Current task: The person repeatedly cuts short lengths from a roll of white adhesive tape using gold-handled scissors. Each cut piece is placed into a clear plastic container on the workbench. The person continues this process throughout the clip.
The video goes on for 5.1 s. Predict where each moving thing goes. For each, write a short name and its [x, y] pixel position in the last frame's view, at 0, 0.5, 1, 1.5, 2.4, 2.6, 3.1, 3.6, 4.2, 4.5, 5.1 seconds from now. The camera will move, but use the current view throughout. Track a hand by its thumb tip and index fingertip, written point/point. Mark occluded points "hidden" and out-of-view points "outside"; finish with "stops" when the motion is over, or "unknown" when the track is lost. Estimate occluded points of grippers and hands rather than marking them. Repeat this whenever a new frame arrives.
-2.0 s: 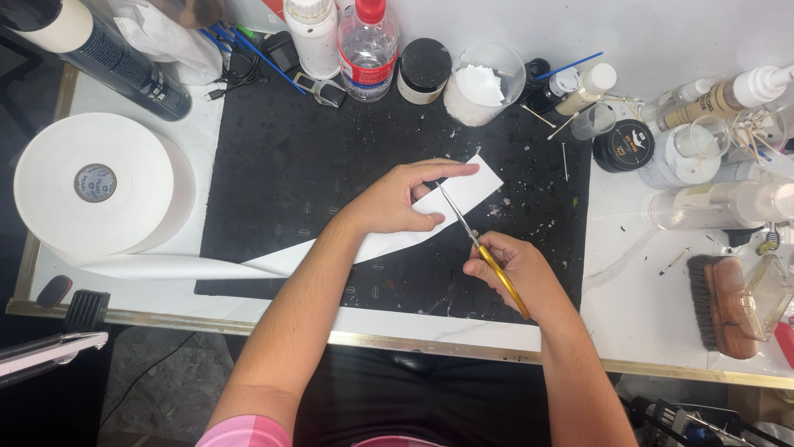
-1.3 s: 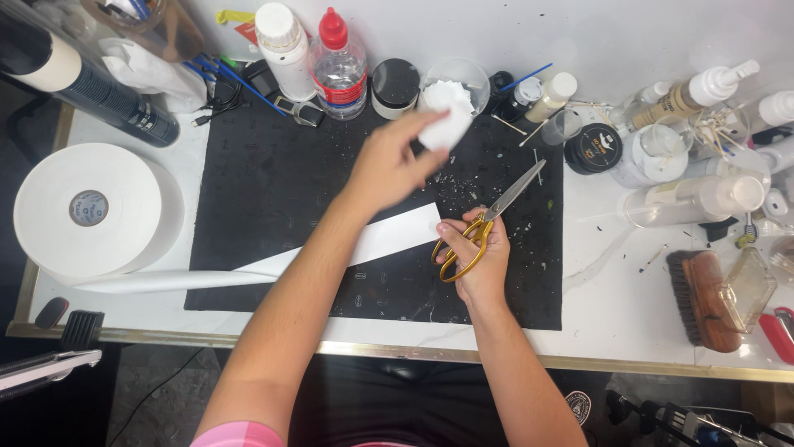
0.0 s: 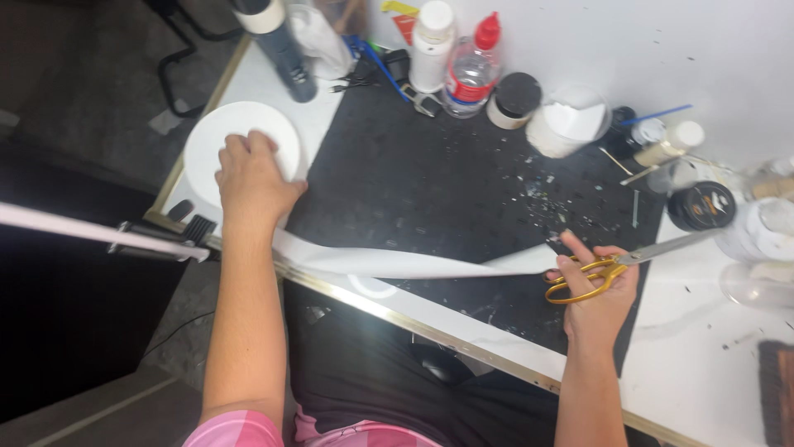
gold-handled scissors: [614, 264] [561, 242] [580, 246] [565, 245] [553, 242] [554, 243] [568, 246] [693, 276] [599, 250] [629, 252] [635, 265]
roll of white tape: [242, 155] [215, 151] [235, 137] [227, 149] [229, 136] [230, 131] [249, 143] stops
long white tape strip: [416, 264] [387, 298] [403, 299] [399, 297] [399, 294] [396, 294] [404, 301] [465, 282] [529, 334] [513, 334] [482, 316]
left hand: [307, 180]/[283, 146] [284, 166]/[235, 133] [295, 160]/[254, 124] [300, 150]/[235, 124] [297, 134]/[242, 112] [297, 160]/[243, 107] [340, 162]/[308, 132] [372, 305]/[374, 294] [548, 294]/[535, 252] [544, 283]/[537, 256] [534, 254]/[528, 254]
right hand: [565, 258]/[599, 249] [514, 256]/[545, 229] [534, 260]/[562, 236] [517, 265]/[543, 237] [515, 263]/[534, 241] [515, 265]/[535, 239] [527, 269]/[547, 241] [675, 259]/[694, 258] [564, 270]/[580, 244] [585, 259]/[607, 239] [578, 260]/[610, 253]

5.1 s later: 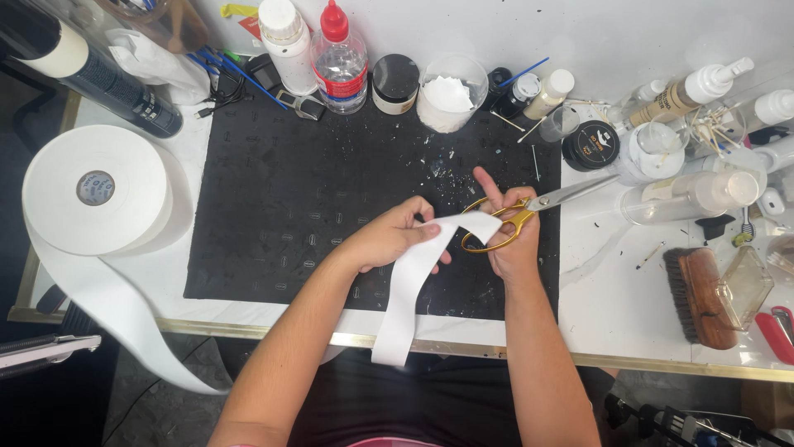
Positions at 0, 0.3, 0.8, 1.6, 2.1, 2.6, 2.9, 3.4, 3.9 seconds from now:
gold-handled scissors: [526, 209] [531, 211] [531, 215] [504, 240] [500, 236] [501, 232] [511, 233] [496, 217] [502, 218]
long white tape strip: [403, 298] [417, 296] [402, 284] [410, 289] [409, 289] [409, 289] [406, 294] [412, 298] [432, 303]
short white tape piece: hidden hidden hidden hidden hidden hidden [465, 170] [455, 125] [455, 95]
left hand: [436, 223]/[431, 225] [449, 237]/[429, 219] [441, 230]/[460, 192] [441, 235]/[464, 182] [441, 236]/[463, 181] [441, 237]/[464, 182] [439, 236]/[460, 173] [435, 173]/[446, 121] [486, 114]/[456, 99]
right hand: [477, 218]/[503, 203] [477, 217]/[510, 206] [509, 234]/[518, 199] [502, 275]/[493, 245] [492, 268]/[488, 239] [495, 266]/[493, 238] [507, 257]/[499, 237] [458, 226]/[477, 210] [460, 227]/[482, 211]

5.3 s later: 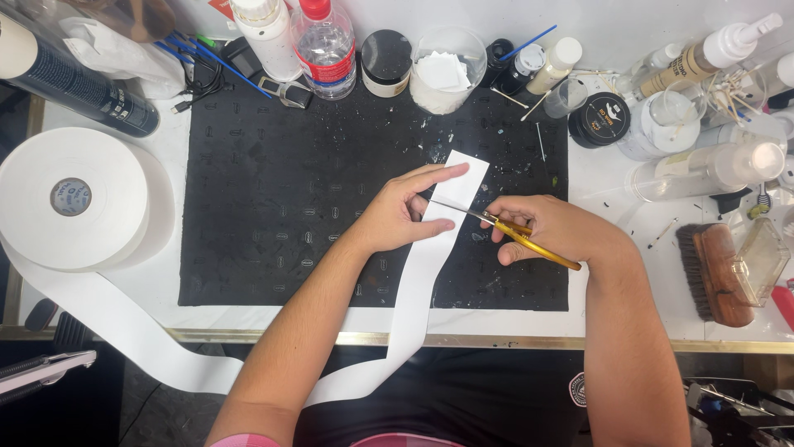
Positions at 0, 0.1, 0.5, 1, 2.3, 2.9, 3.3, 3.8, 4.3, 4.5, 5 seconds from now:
gold-handled scissors: [501, 227] [500, 227] [522, 225] [508, 200] [527, 247] [504, 230] [503, 228] [500, 203] [515, 209] [514, 207] [516, 182]
long white tape strip: [413, 298] [413, 298] [411, 297] [431, 294] [416, 297] [413, 297] [410, 297] [415, 293] [421, 297] [427, 298] [415, 294]
short white tape piece: hidden hidden [461, 167] [455, 76] [444, 70] [444, 70] [444, 70] [444, 70] hidden hidden hidden
short white tape piece: hidden hidden hidden hidden hidden hidden hidden [466, 174] [449, 65] [450, 65] [442, 66]
left hand: [448, 231]/[465, 168] [449, 232]/[464, 168] [450, 229]/[460, 156] [467, 120]/[452, 75] [450, 229]/[458, 179] [453, 242]/[469, 181] [454, 242]/[469, 179] [456, 245]/[469, 170] [478, 56]/[450, 95] [484, 67]/[447, 72] [453, 227]/[457, 209]
right hand: [496, 266]/[490, 229] [493, 262]/[489, 230] [501, 253]/[503, 231] [469, 214]/[486, 196] [521, 283]/[510, 248] [494, 265]/[491, 237] [498, 261]/[499, 238] [464, 226]/[478, 203] [470, 220]/[492, 201] [467, 220]/[492, 200] [487, 190]/[495, 175]

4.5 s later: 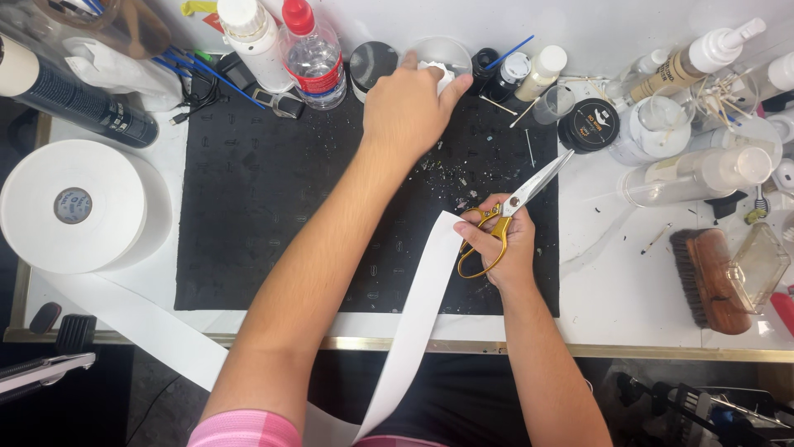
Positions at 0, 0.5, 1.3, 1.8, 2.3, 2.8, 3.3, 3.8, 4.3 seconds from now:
gold-handled scissors: [506, 212] [506, 187] [491, 231] [492, 233] [499, 199] [516, 208] [524, 194] [519, 253] [490, 231]
long white tape strip: [421, 304] [406, 300] [400, 299] [395, 299] [414, 287] [430, 292] [413, 294] [403, 295] [402, 295]
short white tape piece: hidden hidden hidden [444, 184] [445, 152] [439, 68] [428, 75] stops
left hand: [470, 76]/[435, 81] [444, 233]/[447, 215] [436, 245]/[449, 188] [434, 245]/[448, 184] [449, 211]/[450, 148] [478, 73]/[440, 79] [446, 244]/[460, 219] [434, 236]/[454, 186] [433, 238]/[455, 184]
right hand: [460, 226]/[484, 206] [478, 196]/[486, 181] [491, 271]/[480, 235] [498, 268]/[492, 241] [456, 221]/[479, 198] [465, 221]/[493, 202] [480, 211]/[506, 190] [512, 297]/[514, 260] [483, 268]/[477, 234]

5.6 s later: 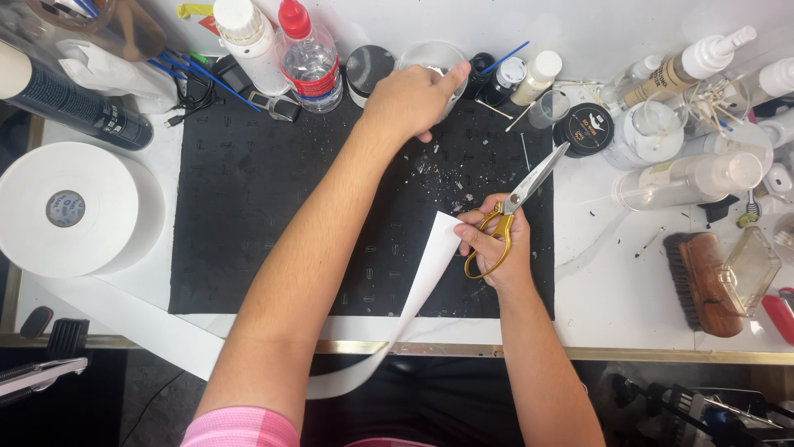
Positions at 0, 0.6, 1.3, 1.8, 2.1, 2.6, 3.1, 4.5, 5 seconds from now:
gold-handled scissors: [506, 211] [509, 203] [487, 242] [477, 231] [485, 237] [495, 207] [500, 209] [536, 220] [514, 274]
long white tape strip: [417, 292] [365, 307] [371, 284] [371, 282] [368, 283] [381, 287] [390, 293] [385, 271] [380, 262]
short white tape piece: [438, 73] [420, 86] [420, 86] [420, 86] hidden hidden hidden hidden hidden
short white tape piece: hidden hidden hidden hidden [440, 174] [432, 92] hidden [423, 91] [423, 91]
left hand: [466, 63]/[440, 106] [439, 237]/[444, 210] [424, 238]/[461, 175] [420, 237]/[457, 171] [419, 234]/[453, 166] [448, 127]/[447, 84] [454, 86]/[436, 89] [433, 248]/[464, 217] [440, 228]/[458, 185]
right hand: [462, 226]/[484, 207] [476, 217]/[488, 198] [476, 272]/[468, 249] [466, 258]/[470, 242] [481, 272]/[488, 256] [450, 217]/[471, 202] [457, 217]/[477, 202] [509, 237]/[516, 217] [500, 308]/[498, 279]

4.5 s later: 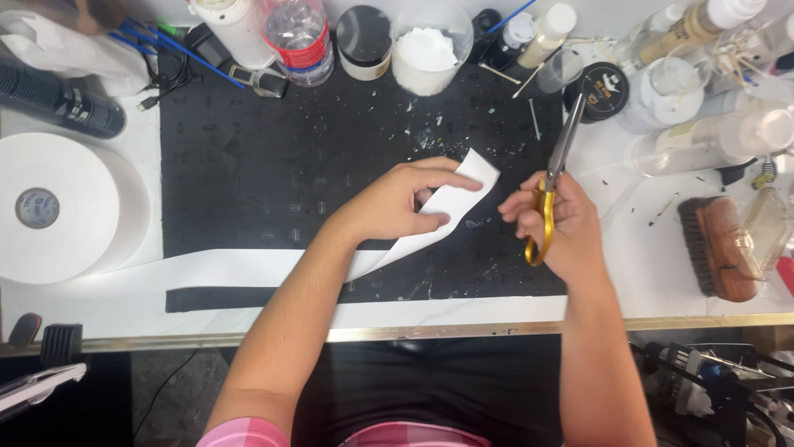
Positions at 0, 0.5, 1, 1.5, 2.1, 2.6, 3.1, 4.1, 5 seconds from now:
gold-handled scissors: [548, 189] [526, 247] [495, 218] [518, 200] [503, 197] [515, 193] [514, 226] [468, 224] [488, 200]
long white tape strip: [391, 251] [385, 241] [391, 240] [388, 241] [395, 239] [438, 191] [370, 243] [366, 245] [385, 243]
short white tape piece: hidden hidden hidden [466, 150] [429, 45] [420, 43] [420, 43] [420, 43] hidden
short white tape piece: hidden hidden hidden hidden hidden hidden hidden [425, 164] [439, 40]
left hand: [440, 224]/[473, 189] [447, 203]/[466, 155] [447, 211]/[471, 154] [443, 210]/[469, 142] [450, 48]/[424, 35] [444, 203]/[426, 157] [406, 220]/[434, 170] [405, 222]/[431, 163] [463, 56]/[434, 53]
right hand: [519, 208]/[527, 186] [512, 282]/[507, 252] [478, 253]/[490, 225] [486, 221]/[492, 202] [453, 194]/[479, 187] [471, 185]/[496, 179] [504, 261]/[484, 224] [453, 252]/[468, 236] [443, 209]/[466, 194]

